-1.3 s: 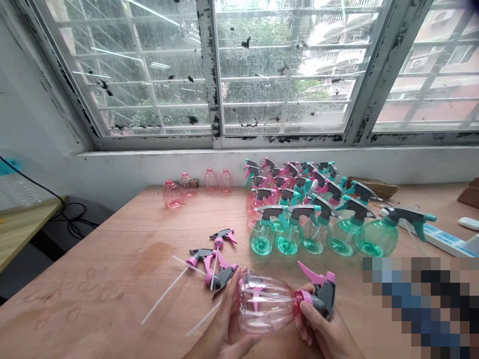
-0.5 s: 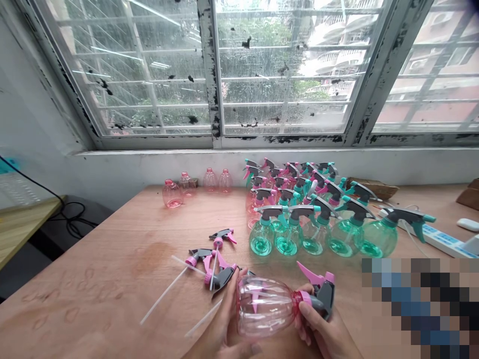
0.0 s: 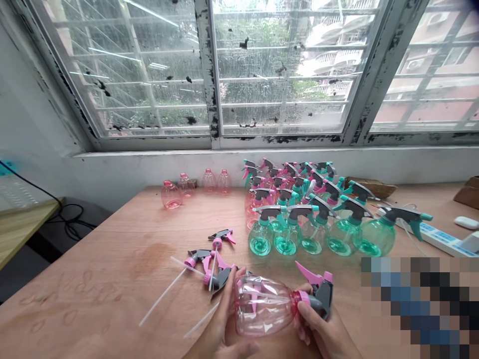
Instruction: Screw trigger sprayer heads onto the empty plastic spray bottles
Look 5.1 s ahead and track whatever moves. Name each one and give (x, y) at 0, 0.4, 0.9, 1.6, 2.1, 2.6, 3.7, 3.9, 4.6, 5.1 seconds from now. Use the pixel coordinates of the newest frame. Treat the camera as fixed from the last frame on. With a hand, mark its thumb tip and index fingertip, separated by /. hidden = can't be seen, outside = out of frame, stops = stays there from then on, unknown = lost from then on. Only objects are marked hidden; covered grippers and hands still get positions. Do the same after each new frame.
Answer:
left hand: (253, 351)/(235, 269) (254, 340)/(237, 272) (254, 337)/(236, 271) (254, 350)/(235, 269) outside/(235, 270) (255, 342)/(237, 270) (257, 349)/(237, 270) (256, 347)/(241, 271) (255, 337)/(237, 270) (255, 337)/(237, 269)

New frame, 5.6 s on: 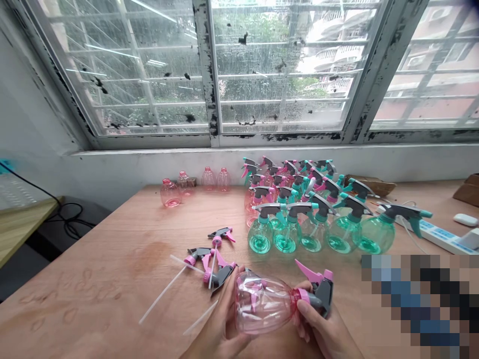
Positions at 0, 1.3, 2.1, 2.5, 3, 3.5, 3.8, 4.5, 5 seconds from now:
left hand: (254, 334)/(238, 268) (253, 349)/(235, 269) (253, 338)/(236, 269) (253, 345)/(233, 268) (252, 331)/(243, 272) (254, 344)/(239, 267) (253, 342)/(238, 268) (245, 330)/(237, 270) (249, 335)/(236, 270)

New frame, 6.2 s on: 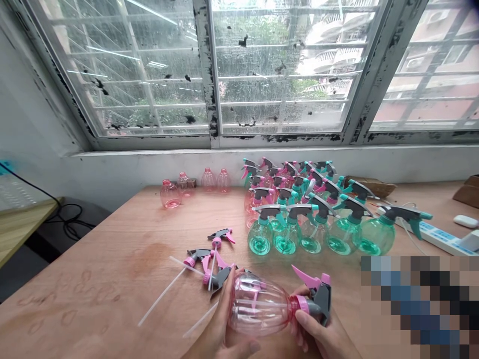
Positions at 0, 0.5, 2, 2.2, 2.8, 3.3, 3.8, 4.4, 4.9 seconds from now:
left hand: (251, 344)/(232, 270) (251, 334)/(231, 268) (252, 333)/(235, 269) (253, 337)/(232, 268) (252, 342)/(231, 269) (252, 338)/(233, 270) stops

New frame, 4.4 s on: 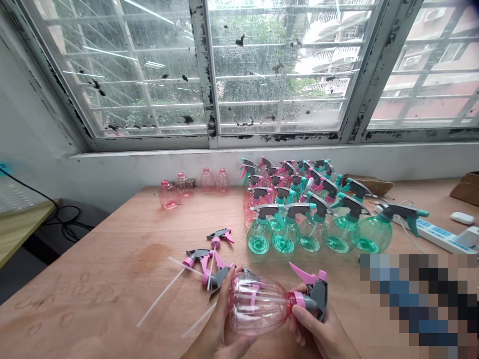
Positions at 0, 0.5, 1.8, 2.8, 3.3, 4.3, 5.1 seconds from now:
left hand: (251, 335)/(232, 270) (250, 336)/(231, 269) (253, 343)/(231, 268) (249, 331)/(232, 269) (250, 331)/(233, 270) (249, 334)/(232, 270) (247, 326)/(233, 270)

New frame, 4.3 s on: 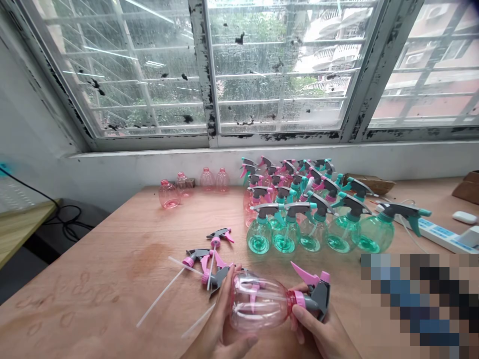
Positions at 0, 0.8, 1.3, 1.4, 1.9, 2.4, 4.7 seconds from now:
left hand: (249, 334)/(232, 270) (247, 326)/(233, 270) (246, 328)/(233, 269) (246, 332)/(231, 269) (247, 335)/(230, 270) (250, 347)/(230, 270) (244, 355)/(230, 271)
right hand: (296, 303)/(294, 297) (297, 303)/(293, 296) (298, 304)/(293, 299) (298, 304)/(294, 300) (297, 310)/(292, 300) (294, 313)/(290, 302) unknown

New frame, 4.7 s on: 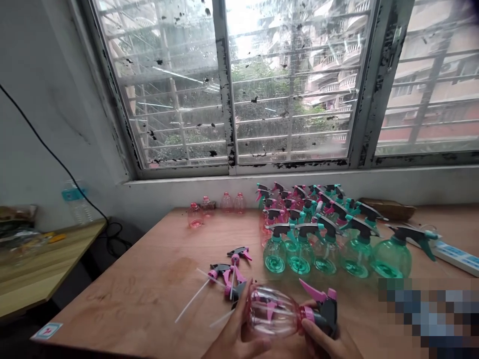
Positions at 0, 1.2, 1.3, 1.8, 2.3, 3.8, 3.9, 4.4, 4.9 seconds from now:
clear pink plastic bottle: (274, 312) (275, 310) (273, 310) (275, 310) (276, 309) (276, 327) (277, 330) (275, 330) (279, 326)
left hand: (266, 349)/(252, 280) (270, 341)/(249, 276) (271, 344)/(249, 276) (269, 343)/(253, 277) (267, 337)/(249, 276) outside/(262, 295) outside/(266, 301) outside/(263, 295) (261, 356)/(259, 288)

